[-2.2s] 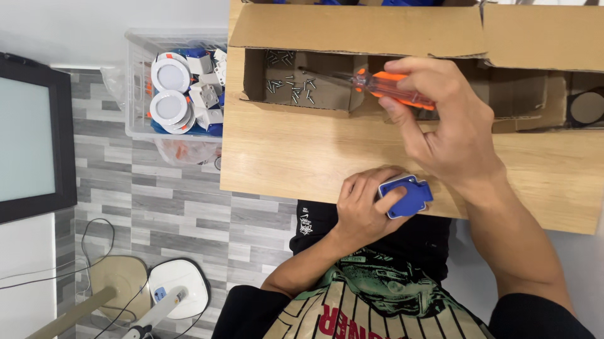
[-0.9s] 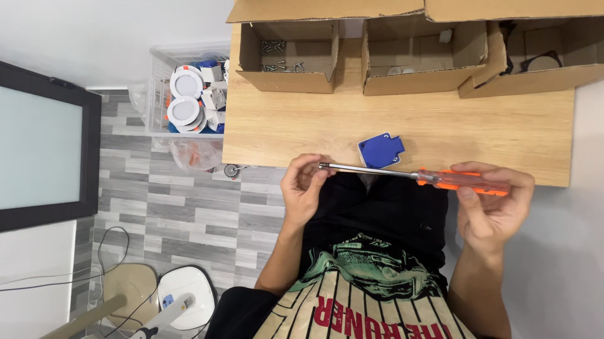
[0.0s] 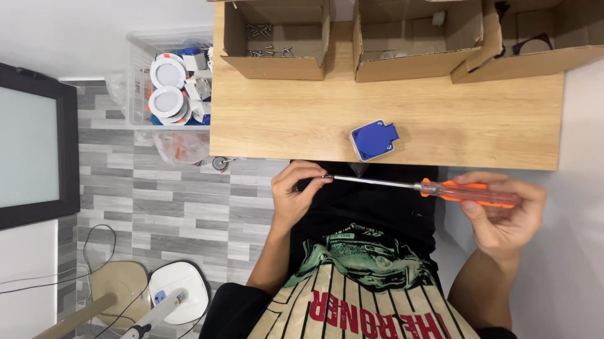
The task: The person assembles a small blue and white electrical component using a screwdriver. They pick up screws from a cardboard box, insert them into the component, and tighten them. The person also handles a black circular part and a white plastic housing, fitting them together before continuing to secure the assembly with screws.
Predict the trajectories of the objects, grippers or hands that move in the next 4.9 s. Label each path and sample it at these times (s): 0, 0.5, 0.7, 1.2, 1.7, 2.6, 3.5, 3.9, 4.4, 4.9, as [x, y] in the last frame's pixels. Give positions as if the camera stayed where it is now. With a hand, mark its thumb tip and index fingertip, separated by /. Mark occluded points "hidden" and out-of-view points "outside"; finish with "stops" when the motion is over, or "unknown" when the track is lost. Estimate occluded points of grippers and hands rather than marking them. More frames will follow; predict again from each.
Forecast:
orange-handled screwdriver: [432, 188] [432, 193] [434, 193] [380, 199] [315, 194] [345, 166] [362, 160] [369, 155] [362, 155] [365, 159]
small silver screw: [327, 176] [328, 182] [331, 188] [342, 191] [358, 196] [383, 158] hidden hidden hidden hidden
left hand: [331, 181]/[326, 179] [333, 189]/[326, 188] [339, 196]/[330, 193] [377, 223]/[377, 189] [338, 216]/[292, 188] [367, 191]/[325, 171] [378, 204]/[354, 160] [337, 168]/[365, 163] [338, 171]/[363, 148] [355, 178]/[363, 153]
right hand: [468, 205]/[502, 194] [466, 210]/[496, 202] [467, 208]/[501, 194] [373, 210]/[379, 182] [378, 171]/[378, 115] [378, 166]/[378, 125] stops

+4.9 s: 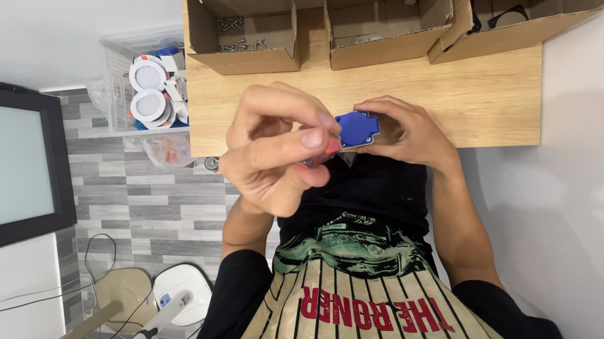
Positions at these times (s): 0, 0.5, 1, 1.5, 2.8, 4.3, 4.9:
orange-handled screwdriver: [326, 150] [320, 155] [319, 158] [321, 158] [320, 158] [343, 135] [343, 119]
left hand: [318, 170]/[322, 144] [326, 193]/[325, 144] [314, 190]/[331, 144] [296, 154]/[334, 146] [295, 164]/[333, 151] [373, 159]/[364, 107] [364, 141]/[364, 84]
right hand: [361, 156]/[358, 113] [361, 157]/[358, 114] [361, 157]/[358, 114] [363, 153]/[358, 115] [363, 155]/[358, 114] [364, 145]/[369, 125] [360, 153]/[363, 115]

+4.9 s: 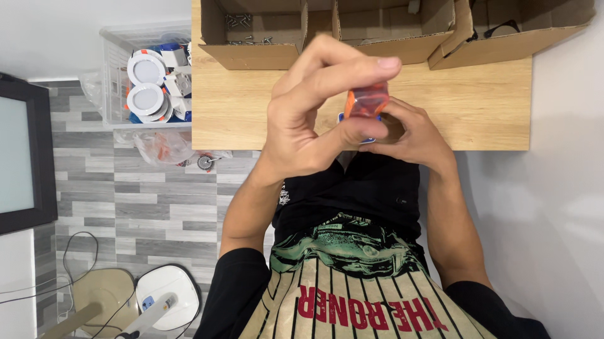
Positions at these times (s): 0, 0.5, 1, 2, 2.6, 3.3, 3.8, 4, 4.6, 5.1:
orange-handled screwdriver: [364, 104] [365, 119] [367, 105] [356, 108] [184, 84] [179, 58] [193, 73] [186, 75] [190, 131] [271, 168]
blue and white electrical socket: [361, 129] [357, 129] [357, 134] [367, 134] [367, 114] [362, 107] [364, 139] [364, 138] [364, 82] [359, 79]
small silver screw: hidden hidden hidden hidden [350, 126] [343, 114] [344, 144] [345, 143] [345, 90] [340, 86]
small silver screw: hidden hidden hidden hidden hidden hidden hidden hidden [310, 61] [381, 153]
left hand: [382, 127]/[387, 71] [366, 137]/[393, 93] [347, 109]/[399, 74] [334, 88]/[386, 118] [177, 107]/[56, 72] [177, 81]/[98, 76] [182, 90]/[182, 77] [150, 105]/[164, 80] [160, 148]/[73, 172] [251, 186]/[187, 174]
right hand: [362, 151]/[367, 115] [367, 148]/[374, 128] [367, 146]/[372, 125] [363, 153]/[366, 109] [366, 143]/[373, 101] [358, 136]/[382, 97] [370, 159]/[386, 135] [371, 159]/[388, 135] [366, 129]/[393, 82] [384, 166]/[390, 142]

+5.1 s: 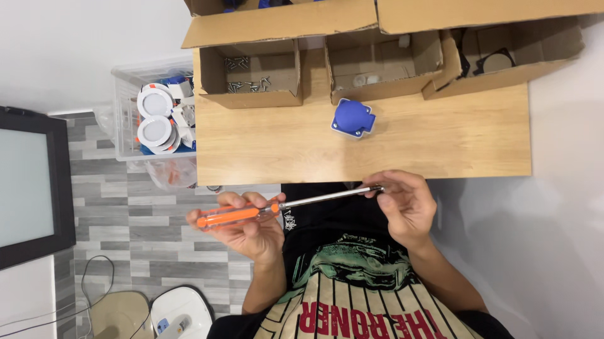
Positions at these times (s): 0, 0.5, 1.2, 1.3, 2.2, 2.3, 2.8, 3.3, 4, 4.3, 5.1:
orange-handled screwdriver: [274, 207] [278, 217] [280, 219] [279, 218] [232, 212] [228, 211] [221, 206] [243, 181] [295, 141] [303, 132] [295, 134]
blue and white electrical socket: [353, 119] [353, 119] [353, 119] [353, 119] [349, 118] [346, 117] [340, 138] stops
small silver screw: [379, 189] [380, 203] [382, 204] [379, 204] [333, 164] [326, 161] [315, 153] [311, 157] [316, 161] [318, 164] [316, 167]
left hand: [255, 227]/[194, 218] [262, 242]/[203, 226] [265, 244]/[207, 227] [266, 245]/[207, 227] [217, 240]/[157, 248] [211, 239]/[152, 250] [209, 233]/[142, 252] [262, 203]/[152, 211] [321, 158]/[269, 116] [303, 144]/[294, 103] [266, 131]/[286, 95]
right hand: [383, 200]/[388, 176] [381, 207]/[391, 203] [382, 207]/[389, 202] [377, 208]/[385, 205] [331, 139]/[360, 109] [328, 134]/[353, 109] [341, 163]/[333, 134] [330, 157]/[333, 134] stops

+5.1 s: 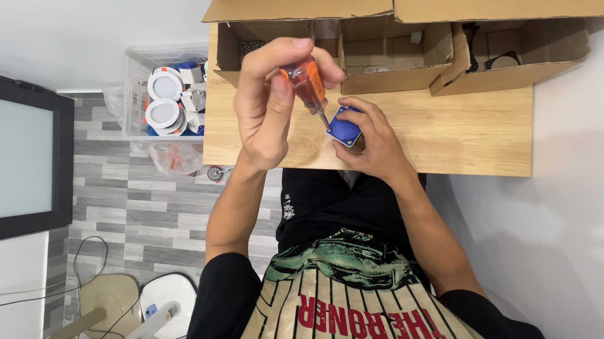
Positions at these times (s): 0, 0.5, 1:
orange-handled screwdriver: [311, 96] [310, 100] [299, 97]
left hand: [285, 90]/[307, 57] [280, 97]/[307, 68] [272, 95]/[294, 57]

